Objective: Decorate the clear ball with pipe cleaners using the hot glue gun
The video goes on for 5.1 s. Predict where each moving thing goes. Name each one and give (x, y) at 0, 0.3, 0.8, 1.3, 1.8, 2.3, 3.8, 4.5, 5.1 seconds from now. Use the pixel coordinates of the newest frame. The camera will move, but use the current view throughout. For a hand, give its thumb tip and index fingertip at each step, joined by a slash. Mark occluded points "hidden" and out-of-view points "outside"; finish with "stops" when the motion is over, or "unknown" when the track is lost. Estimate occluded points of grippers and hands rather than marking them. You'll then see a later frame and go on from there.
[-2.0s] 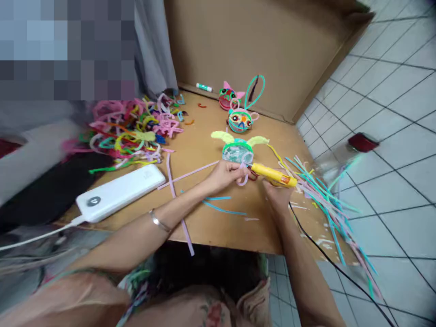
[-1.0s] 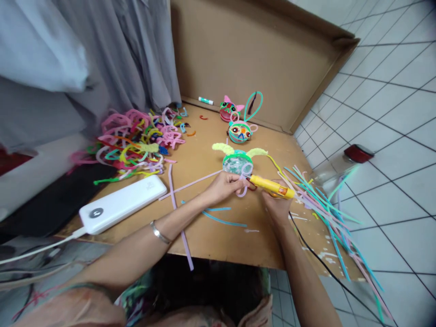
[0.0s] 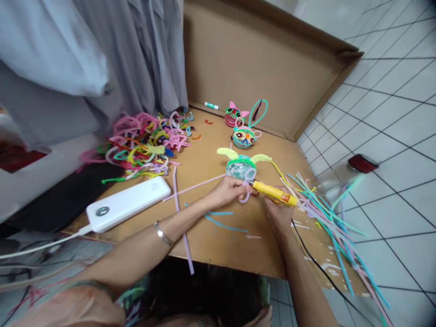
yellow hot glue gun: (275, 194) (277, 193) (284, 190) (289, 188) (291, 196) (289, 192) (276, 191) (276, 192) (301, 190)
looped lilac pipe cleaner: (247, 189) (246, 189) (247, 186) (247, 185) (246, 183) (247, 181) (243, 177) stops
left hand: (252, 188)/(253, 195) (252, 189)/(251, 196) (256, 184)/(246, 195) (255, 183)/(250, 189) (252, 181)/(248, 186) (252, 179)/(249, 184) (245, 171)/(243, 177) stops

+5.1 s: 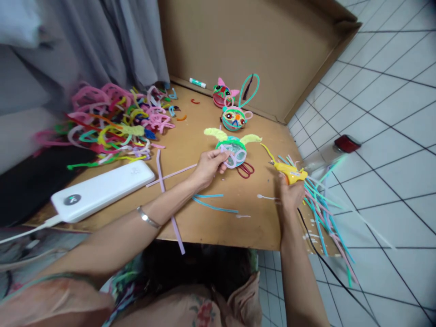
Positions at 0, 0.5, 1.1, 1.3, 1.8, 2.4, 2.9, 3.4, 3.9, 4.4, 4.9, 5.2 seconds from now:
yellow hot glue gun: (290, 172) (285, 175) (282, 178) stops
left hand: (235, 151)/(232, 159) (236, 153)/(232, 159) (231, 155)/(234, 160) (233, 153)/(234, 160) (206, 134)/(206, 139) (227, 159)/(228, 147) (221, 153)/(221, 155) (222, 153)/(222, 152) (221, 154)/(220, 155) (222, 153)/(220, 155) (224, 155)/(224, 156) (225, 156)/(225, 157)
right hand: (281, 175)/(290, 179) (282, 177)/(291, 181) (240, 168)/(235, 164) (240, 165)/(233, 164) (238, 155)/(239, 160) (229, 157)/(231, 162) (225, 159)/(228, 163) (226, 159)/(227, 164) (227, 159)/(227, 163) (238, 160)/(248, 151) (231, 159)/(236, 155) (232, 157)/(232, 158)

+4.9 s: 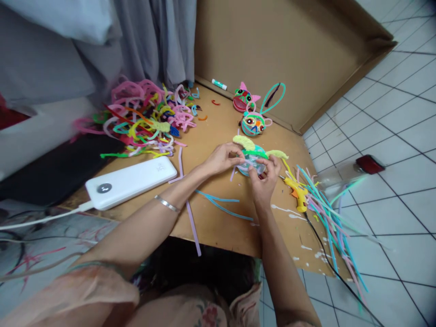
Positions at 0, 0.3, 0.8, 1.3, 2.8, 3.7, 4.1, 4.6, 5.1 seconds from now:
left hand: (244, 161)/(243, 162) (245, 162)/(244, 163) (239, 160)/(247, 153) (242, 166)/(251, 153) (245, 167)/(243, 154) stops
right hand: (251, 166)/(256, 162) (252, 165)/(252, 165) (256, 167)/(256, 168) (259, 171)/(258, 172) (255, 170)/(254, 173) (254, 172)/(259, 167) (252, 172)/(263, 165) (254, 172)/(264, 163) (255, 171)/(268, 161)

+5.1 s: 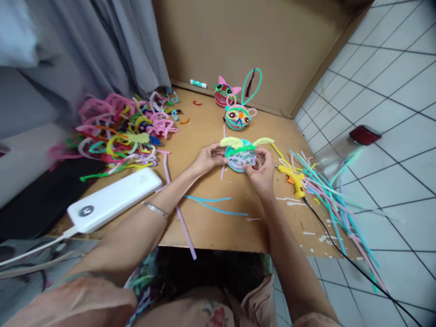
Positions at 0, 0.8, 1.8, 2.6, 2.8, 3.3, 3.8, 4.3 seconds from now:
left hand: (230, 163)/(228, 148) (229, 154)/(227, 146) (230, 155)/(227, 146) (229, 155)/(227, 146) (229, 154)/(228, 145) stops
right hand: (243, 165)/(254, 152) (237, 155)/(252, 144) (243, 155)/(255, 147) stops

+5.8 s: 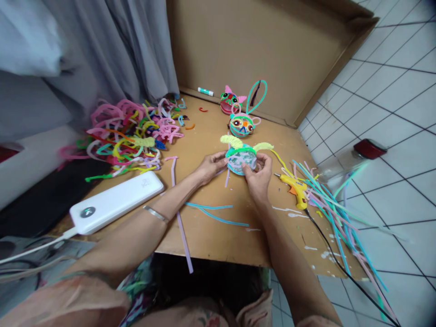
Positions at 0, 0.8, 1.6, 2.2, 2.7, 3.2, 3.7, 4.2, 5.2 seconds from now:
left hand: (232, 161)/(234, 154) (232, 161)/(234, 155) (231, 161)/(233, 153) (231, 161)/(231, 153) (232, 161)/(235, 154) (232, 160)/(235, 154) (232, 161)/(226, 155) stops
right hand: (244, 163)/(256, 157) (245, 165)/(258, 159) (243, 166)/(256, 159) (244, 166)/(255, 160) (244, 165)/(255, 160) (244, 165)/(255, 159) (244, 165)/(245, 164) stops

